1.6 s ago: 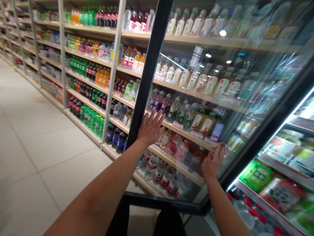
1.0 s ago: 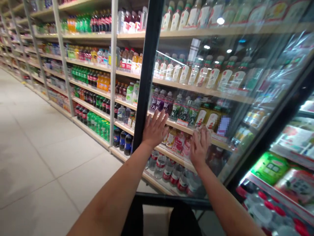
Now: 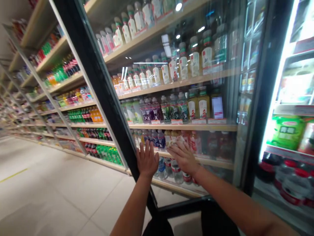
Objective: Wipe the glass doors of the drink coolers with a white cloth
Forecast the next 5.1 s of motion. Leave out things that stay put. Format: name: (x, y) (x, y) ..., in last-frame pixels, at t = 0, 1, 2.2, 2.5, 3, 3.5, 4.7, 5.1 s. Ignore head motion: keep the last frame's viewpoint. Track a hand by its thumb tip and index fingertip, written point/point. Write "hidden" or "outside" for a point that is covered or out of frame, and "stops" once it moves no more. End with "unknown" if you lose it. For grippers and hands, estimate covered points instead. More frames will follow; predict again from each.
white cloth: (178, 144) (166, 130) (200, 126) (208, 133) (237, 124) (232, 120) (168, 128) (173, 128)
right hand: (176, 152)/(167, 146) (164, 145)/(157, 138) (197, 141)/(190, 133) (206, 143)/(200, 136) (231, 135)/(232, 124) (225, 131)/(227, 119) (165, 146)/(157, 138) (172, 145)/(163, 137)

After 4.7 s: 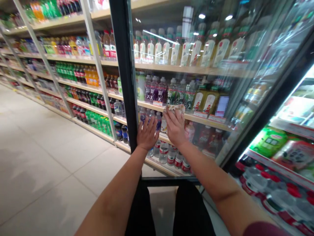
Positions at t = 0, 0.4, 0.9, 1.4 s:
white cloth: (175, 110) (180, 112) (192, 119) (231, 116)
left hand: (158, 131)/(157, 120) (157, 130)/(156, 119) (156, 129)/(157, 119) (161, 106)/(163, 90)
right hand: (167, 126)/(161, 117) (174, 127)/(168, 117) (188, 127)/(183, 118) (223, 121)/(227, 110)

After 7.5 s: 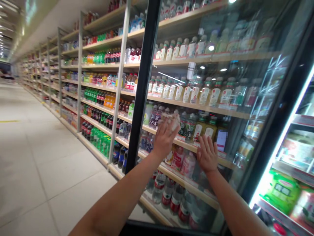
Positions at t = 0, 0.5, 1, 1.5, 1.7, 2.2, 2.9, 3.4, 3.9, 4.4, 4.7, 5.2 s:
white cloth: (170, 121) (175, 126) (182, 136) (181, 130) (166, 99) (172, 103) (176, 94) (173, 109) (178, 125) (167, 105) (176, 127) (169, 111)
left hand: (172, 136)/(180, 128) (173, 137)/(182, 131) (175, 140)/(186, 137) (174, 134)/(186, 132) (168, 118)/(177, 110) (171, 120)/(181, 113) (178, 117)/(185, 107) (173, 128)/(180, 116) (171, 135)/(181, 128) (167, 126)/(175, 117) (169, 138)/(179, 131) (169, 131)/(176, 122)

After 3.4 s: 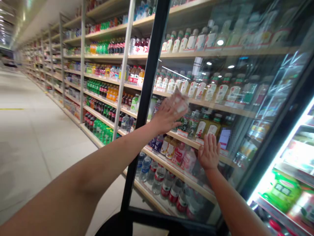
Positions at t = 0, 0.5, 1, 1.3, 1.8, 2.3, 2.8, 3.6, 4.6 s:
white cloth: (179, 104) (183, 120) (173, 99) (181, 122) (175, 105) (182, 119) (184, 130) (181, 127) (194, 122)
left hand: (178, 123)/(186, 111) (175, 130)/(186, 123) (172, 120)/(181, 112) (173, 133)/(184, 127) (173, 125)/(181, 117) (174, 136)/(184, 129) (174, 137)/(184, 133) (174, 136)/(184, 130) (179, 127)/(188, 116)
right hand: (200, 146)/(206, 136) (200, 146)/(205, 136) (200, 146)/(206, 137) (200, 146)/(205, 137) (200, 146)/(205, 137) (200, 146)/(204, 138) (199, 147)/(204, 138) (199, 148)/(205, 139) (184, 137)/(191, 124)

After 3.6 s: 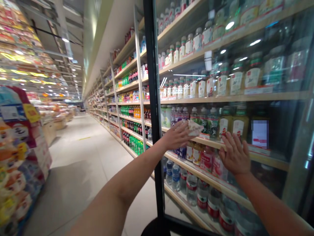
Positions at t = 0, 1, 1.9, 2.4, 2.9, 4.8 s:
white cloth: (193, 128) (203, 121) (218, 108) (203, 105) (195, 92) (253, 102)
left hand: (188, 138)/(196, 131) (190, 129)/(195, 116) (183, 127)/(181, 113) stops
right hand: (220, 147)/(223, 136) (196, 138)/(197, 125) (213, 111)/(207, 103) (201, 111)/(195, 100) (193, 102)/(191, 85) (251, 112)/(254, 95)

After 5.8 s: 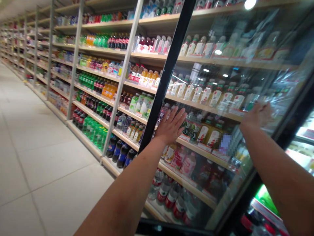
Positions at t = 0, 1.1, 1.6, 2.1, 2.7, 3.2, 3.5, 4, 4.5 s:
white cloth: (264, 110) (258, 116) (250, 91) (192, 80) (254, 93) (269, 131) (270, 134) (264, 135) (218, 108)
right hand: (257, 100)/(263, 97) (251, 119)/(260, 109) (244, 89)/(253, 84) (186, 88)/(186, 74) (246, 101)/(255, 89) (266, 136)/(278, 128) (264, 138)/(279, 131) (257, 136)/(270, 135) (210, 112)/(217, 101)

